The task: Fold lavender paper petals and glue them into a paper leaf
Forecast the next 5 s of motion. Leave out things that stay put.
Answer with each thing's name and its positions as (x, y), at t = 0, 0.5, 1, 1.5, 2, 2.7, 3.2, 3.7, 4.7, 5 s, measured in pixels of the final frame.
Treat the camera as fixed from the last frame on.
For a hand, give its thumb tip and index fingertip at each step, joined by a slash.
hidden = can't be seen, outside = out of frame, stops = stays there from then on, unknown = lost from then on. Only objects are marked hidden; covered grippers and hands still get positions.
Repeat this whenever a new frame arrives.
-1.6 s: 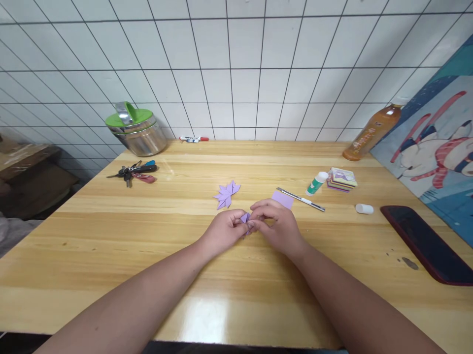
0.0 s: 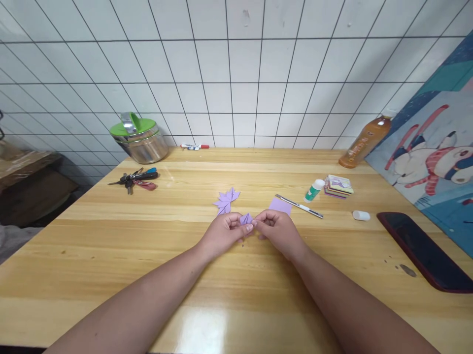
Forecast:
left hand: (254, 227)/(251, 229) (255, 229)/(249, 236) (251, 227)/(245, 232) (250, 223)/(252, 221) (252, 224)/(250, 223) (248, 228)/(251, 229) (250, 222)/(247, 220) (248, 219)/(246, 218) (248, 222)/(246, 220) (250, 222)/(248, 222)
right hand: (251, 222)/(254, 226) (252, 224)/(253, 225) (254, 225)/(254, 224) (253, 223)/(256, 222) (257, 223)/(247, 212) (257, 227)/(247, 226) (256, 219)/(252, 222) (263, 226)/(246, 219) (259, 228)/(244, 221) (255, 225)/(248, 225)

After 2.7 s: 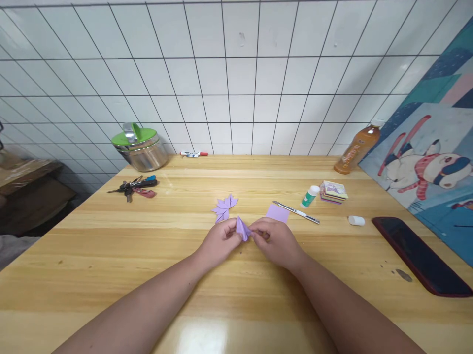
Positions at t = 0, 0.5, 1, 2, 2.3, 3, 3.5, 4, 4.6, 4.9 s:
left hand: (246, 235)/(249, 236) (248, 229)/(245, 227) (246, 225)/(244, 225) (246, 228)/(244, 227) (248, 229)/(246, 228) (249, 228)/(247, 227) (250, 228)/(250, 228) (253, 231)/(252, 228) (245, 222)/(245, 227) (247, 224)/(246, 215)
right hand: (254, 233)/(245, 233) (254, 226)/(250, 228) (260, 232)/(243, 226) (256, 234)/(241, 228) (253, 232)/(246, 232) (251, 229)/(251, 214) (254, 226)/(249, 224) (254, 229)/(249, 226) (253, 232)/(245, 230) (249, 228)/(246, 234)

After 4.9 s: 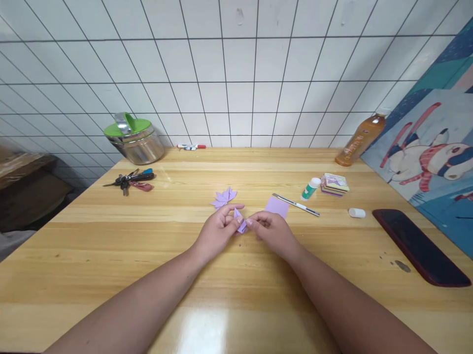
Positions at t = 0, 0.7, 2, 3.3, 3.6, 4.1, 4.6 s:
small folded lavender paper petal: (240, 221) (244, 218) (245, 215) (246, 221) (239, 235) (244, 222) (243, 219)
left hand: (245, 217)/(244, 208) (251, 225)/(245, 229) (248, 224)/(245, 228) stops
right hand: (247, 221)/(245, 227) (249, 220)/(250, 223) (247, 222)/(250, 225) (245, 229)/(252, 231) (243, 239)/(248, 244) (248, 226)/(248, 229) (250, 228)/(243, 212)

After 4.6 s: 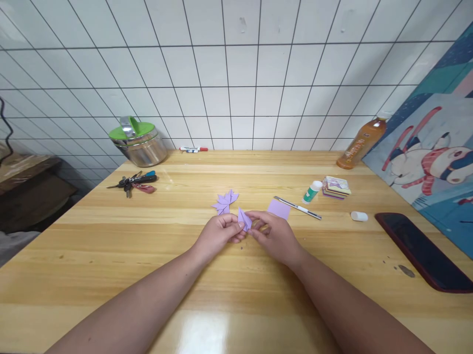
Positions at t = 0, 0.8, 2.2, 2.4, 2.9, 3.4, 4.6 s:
small folded lavender paper petal: (245, 221) (246, 225) (249, 222) (249, 222) (249, 222) (248, 221) (251, 232)
left hand: (248, 224)/(246, 227) (249, 230)/(243, 235) (246, 231)/(249, 220) (248, 233)/(250, 220) (248, 231)/(250, 222) (250, 226)/(248, 228) (254, 239)/(253, 245)
right hand: (252, 231)/(245, 215) (248, 230)/(253, 230) (252, 222)/(257, 226) (252, 222)/(257, 225) (253, 222)/(257, 225) (250, 228)/(255, 230) (247, 229)/(249, 230)

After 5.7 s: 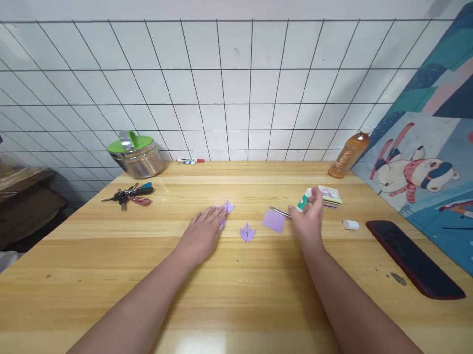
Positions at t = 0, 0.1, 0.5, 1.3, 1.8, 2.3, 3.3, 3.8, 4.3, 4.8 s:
small folded lavender paper petal: (248, 233) (248, 233) (248, 233) (246, 234) (260, 220) stops
lavender paper leaf of joined petals: (225, 212) (224, 211) (223, 218) (222, 218) (235, 235) (247, 253) (252, 257) stops
green and white glue stick: (304, 201) (301, 199) (301, 191) (250, 209) (271, 220) (269, 232) (265, 234) (270, 228) (266, 234) (264, 241)
left hand: (221, 226)/(228, 212) (223, 227)/(229, 217) (218, 226)/(226, 222) (218, 223)/(221, 215) (232, 239)/(232, 232) (246, 256)/(252, 245) (252, 263)/(253, 251) stops
right hand: (293, 205)/(313, 189) (292, 205)/(308, 189) (317, 207)/(324, 198) (255, 220)/(243, 209) (270, 222)/(265, 211) (257, 226)/(264, 231) (254, 230)/(262, 235) (260, 223)/(267, 228) (256, 231)/(263, 234) (253, 237)/(261, 241)

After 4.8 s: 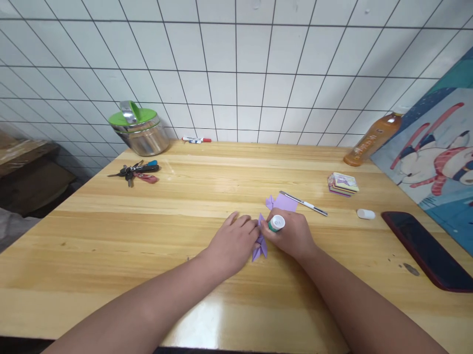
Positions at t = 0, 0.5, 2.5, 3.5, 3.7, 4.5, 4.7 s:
small folded lavender paper petal: (270, 203) (270, 203) (270, 203) (275, 202) (274, 209) (261, 219) (270, 217)
green and white glue stick: (275, 224) (297, 209) (316, 186) stops
left hand: (259, 243)/(261, 233) (260, 245)/(262, 234) (259, 260)/(262, 232) (259, 240)/(262, 236) (259, 232)/(261, 225) (260, 226)/(253, 229) (257, 227)/(257, 225)
right hand: (263, 220)/(269, 224) (293, 201)/(293, 206) (307, 189)/(312, 182) (281, 203)/(283, 205) (278, 209)/(284, 207) (258, 219)/(262, 222) (269, 215)/(273, 221)

